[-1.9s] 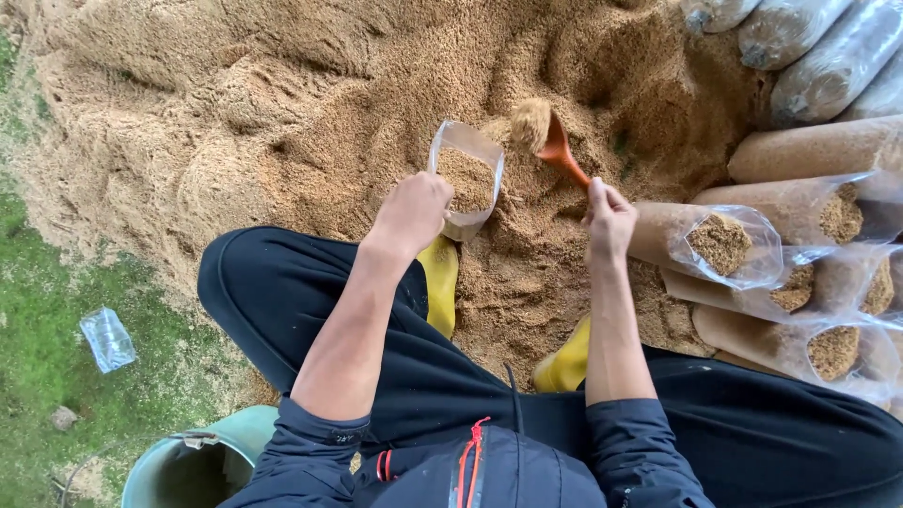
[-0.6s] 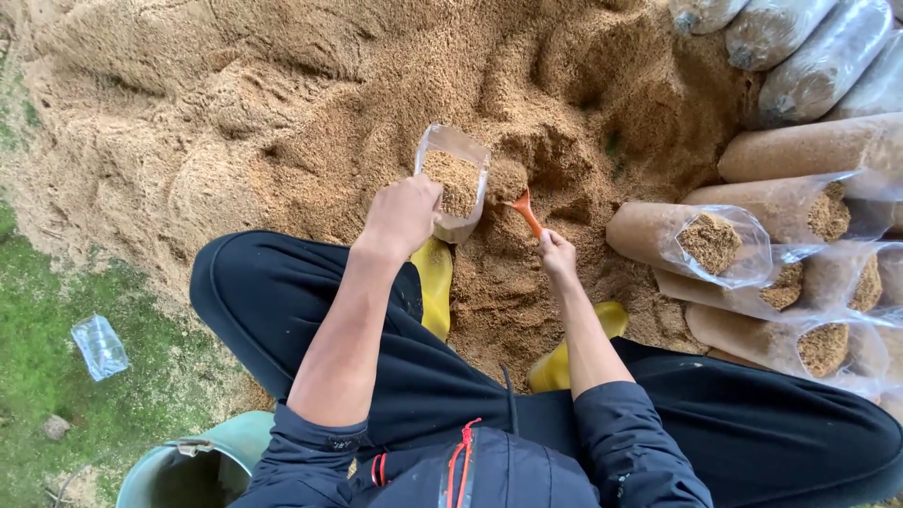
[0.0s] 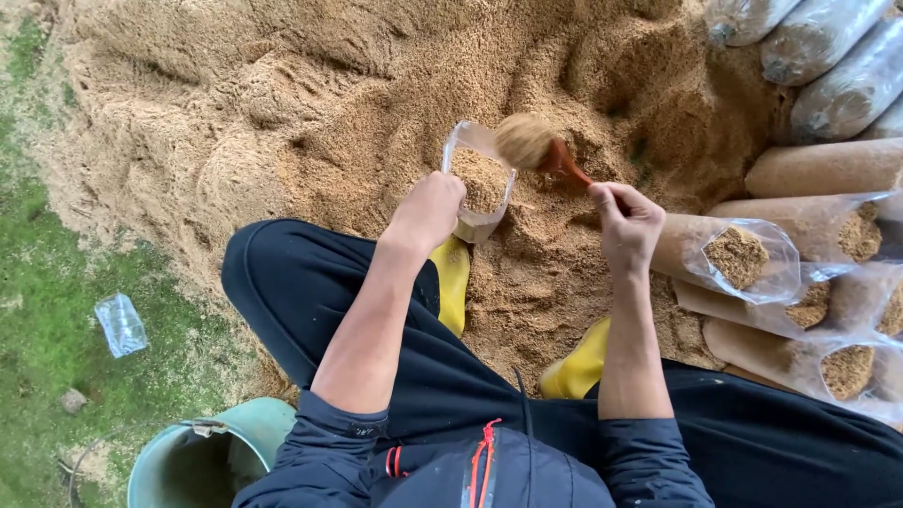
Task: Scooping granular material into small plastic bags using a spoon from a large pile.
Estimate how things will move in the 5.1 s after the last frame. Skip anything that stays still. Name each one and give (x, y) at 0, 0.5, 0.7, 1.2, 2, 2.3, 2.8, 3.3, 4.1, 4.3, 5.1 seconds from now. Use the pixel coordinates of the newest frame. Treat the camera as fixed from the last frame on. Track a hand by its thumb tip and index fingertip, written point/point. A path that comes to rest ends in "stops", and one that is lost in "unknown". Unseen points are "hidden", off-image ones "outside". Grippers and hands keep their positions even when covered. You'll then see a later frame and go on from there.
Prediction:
orange plastic spoon: (562, 159) (586, 194) (543, 220) (572, 175) (594, 179) (534, 212) (571, 172) (546, 178) (537, 217) (552, 189) (615, 176)
clear plastic bag of sawdust: (478, 181) (477, 180) (477, 183) (492, 178) (470, 160) (469, 166) (509, 197) (500, 197) (498, 190) stops
left hand: (451, 208)/(454, 211) (448, 208)/(451, 214) (455, 211)/(453, 214) (463, 212)/(469, 211) (446, 199)/(455, 183) (461, 202)/(471, 206) (482, 227)/(484, 223) (470, 213)/(474, 210) (472, 216)/(470, 213) (476, 211)/(470, 217) (482, 212)/(470, 212)
right hand: (588, 185)/(592, 186) (596, 223)/(590, 226) (553, 243)/(550, 241) (596, 204)/(587, 205) (611, 212)/(598, 213) (544, 237)/(541, 231) (594, 201)/(586, 200) (584, 205)/(590, 199) (550, 234)/(544, 229) (572, 211)/(565, 209) (620, 211)/(610, 205)

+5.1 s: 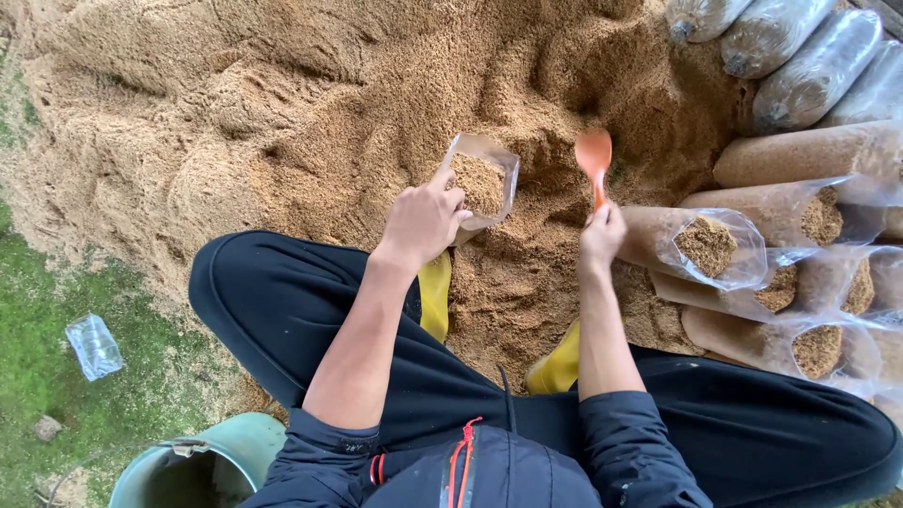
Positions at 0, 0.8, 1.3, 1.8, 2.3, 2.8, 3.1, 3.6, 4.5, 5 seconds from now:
orange plastic spoon: (595, 169) (516, 218) (556, 159) (565, 140) (511, 224) (548, 167) (529, 167) (534, 222) (562, 158) (548, 210)
left hand: (464, 212)/(453, 212) (478, 208)/(454, 203) (468, 213)/(454, 185) (465, 211)/(453, 183) (463, 213)/(452, 201) (463, 207)/(446, 203) (463, 205)/(443, 203) (461, 205)/(442, 209) stops
right hand: (602, 204)/(591, 199) (531, 240)/(526, 232) (586, 185)/(577, 188) (600, 175)/(595, 175) (527, 244)/(523, 241) (583, 190)/(575, 193) (572, 187)/(575, 185) (557, 244)/(555, 244) (598, 176)/(594, 179) (570, 232)/(568, 231)

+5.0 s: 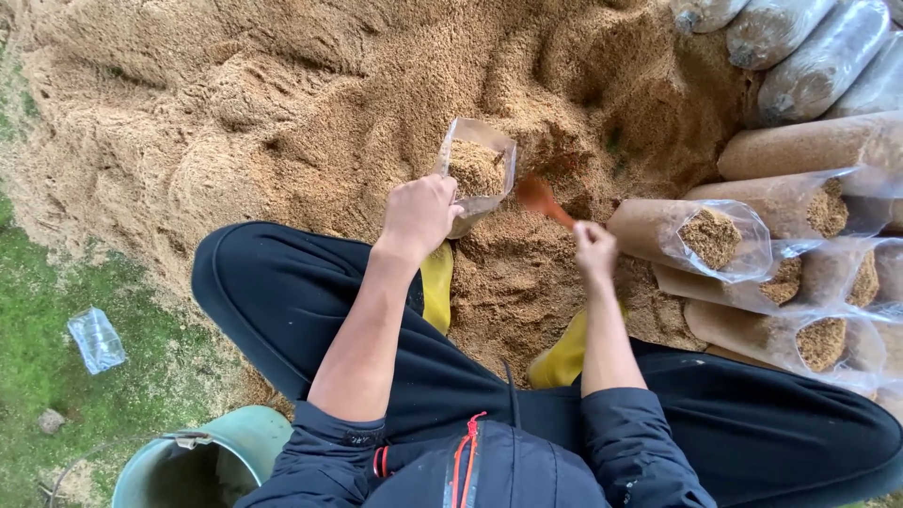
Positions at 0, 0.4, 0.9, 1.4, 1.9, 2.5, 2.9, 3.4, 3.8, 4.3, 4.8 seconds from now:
orange plastic spoon: (547, 206) (509, 243) (516, 245) (537, 162) (599, 151) (554, 161) (556, 134) (591, 155) (530, 195) (552, 155) (504, 171)
clear plastic bag of sawdust: (477, 171) (476, 172) (478, 171) (478, 175) (477, 168) (476, 169) (479, 163) (478, 184) (479, 191) (462, 184) (463, 186)
left hand: (454, 210)/(443, 206) (455, 209)/(446, 206) (457, 207)/(446, 204) (456, 204)/(452, 194) (460, 205)/(448, 202) (455, 206)/(447, 203) (454, 200)/(449, 195) (449, 219)/(445, 225) (463, 208)/(436, 223) (433, 190)/(416, 172) (432, 182)/(420, 177)
right hand: (569, 228)/(567, 227) (531, 256)/(532, 254) (549, 245)/(547, 251) (584, 179)/(584, 177) (613, 189)/(599, 188) (576, 189)/(569, 186) (582, 162)/(584, 162) (607, 192)/(597, 186) (548, 222)/(543, 213) (580, 184)/(574, 181) (550, 190)/(552, 182)

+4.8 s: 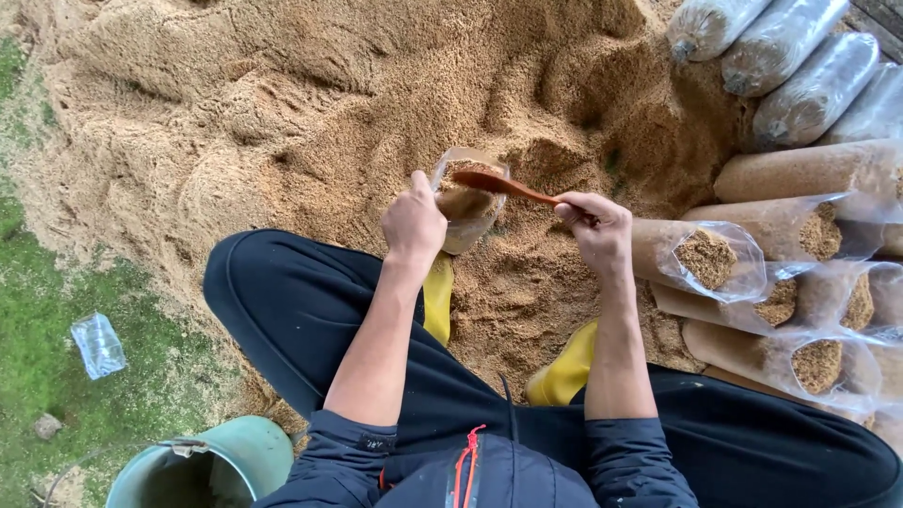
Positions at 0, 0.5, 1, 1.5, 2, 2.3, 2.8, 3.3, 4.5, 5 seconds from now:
orange plastic spoon: (508, 188) (565, 207) (528, 198) (538, 174) (582, 141) (519, 154) (577, 149) (549, 162) (615, 160) (559, 152)
clear plastic bag of sawdust: (467, 202) (465, 197) (469, 196) (468, 196) (479, 193) (487, 197) (519, 204) (517, 211) (537, 211) (493, 171)
left hand: (437, 196)/(426, 192) (424, 199)/(421, 197) (433, 196)/(429, 193) (437, 190)/(432, 185) (450, 188)/(440, 189) (477, 191)/(455, 200) (477, 193)/(465, 221) (486, 215)/(478, 230) (492, 198)/(487, 228) (488, 208)/(474, 222)
right hand: (552, 208)/(554, 200) (573, 240)/(569, 235) (552, 224)/(543, 218) (568, 198)/(573, 190) (579, 191)/(570, 192) (505, 201)/(524, 203) (561, 207)/(564, 222) (555, 211)/(552, 218) (600, 204)/(595, 216) (559, 194)/(568, 188)

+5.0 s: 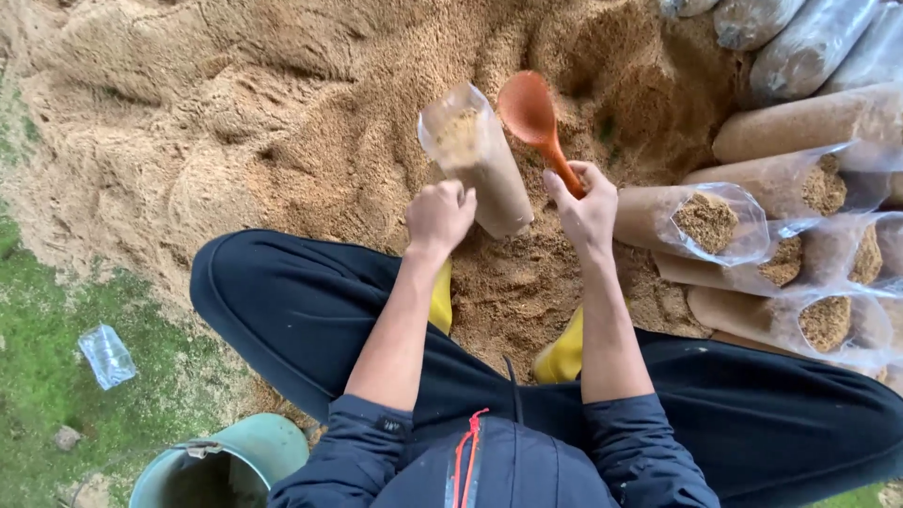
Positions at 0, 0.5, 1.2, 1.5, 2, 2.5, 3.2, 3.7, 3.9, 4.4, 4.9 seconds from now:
orange plastic spoon: (542, 134) (581, 157) (582, 121) (542, 148) (544, 152) (533, 152) (530, 155) (590, 169) (517, 186) (555, 156) (572, 192)
clear plastic bag of sawdust: (477, 159) (488, 152) (512, 164) (509, 207) (509, 220) (493, 236) (511, 224) (521, 210) (494, 231) (497, 226) (490, 233)
left hand: (475, 197)/(462, 213) (441, 109)/(428, 101) (527, 215)/(539, 215) (509, 242)/(514, 248) (485, 204)/(458, 220) (460, 229)/(454, 239) (476, 216)/(462, 234) (480, 208)/(468, 231) (474, 237)/(461, 244) (463, 224)/(458, 216) (449, 230)/(460, 218)
right hand: (544, 177)/(553, 171) (577, 198)/(578, 204) (577, 168)/(575, 177) (531, 198)/(559, 188) (543, 200)/(547, 210) (545, 189)/(553, 203) (540, 203)/(553, 201) (571, 194)/(576, 212) (529, 224)/(537, 238) (566, 188)/(553, 201) (568, 227)/(562, 223)

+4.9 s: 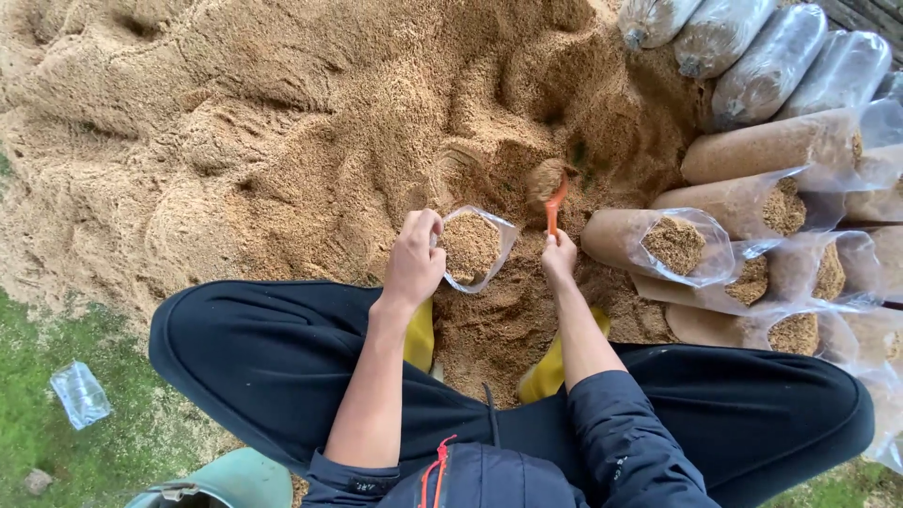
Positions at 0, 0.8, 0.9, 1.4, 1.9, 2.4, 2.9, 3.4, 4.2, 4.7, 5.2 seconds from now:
orange plastic spoon: (553, 202) (520, 208) (517, 204) (556, 180) (527, 170) (509, 212) (564, 188) (505, 196) (528, 162) (503, 195) (521, 172)
left hand: (430, 247)/(441, 235) (434, 232)/(453, 202) (436, 233)/(455, 202) (440, 243)/(454, 226) (430, 247)/(449, 215) (433, 241)/(451, 205) (431, 251)/(451, 218) (432, 248)/(442, 224) (432, 242)/(446, 218) (440, 248)/(451, 247) (433, 223)/(441, 221)
right hand: (550, 237)/(544, 233) (558, 221)/(563, 220) (558, 217)/(563, 214) (567, 208)/(558, 208) (553, 196)/(542, 193) (553, 226)/(557, 217) (576, 214)/(570, 209) (532, 216)/(523, 214) (572, 185)/(557, 197) (521, 216)/(514, 212) (559, 183)/(551, 192)

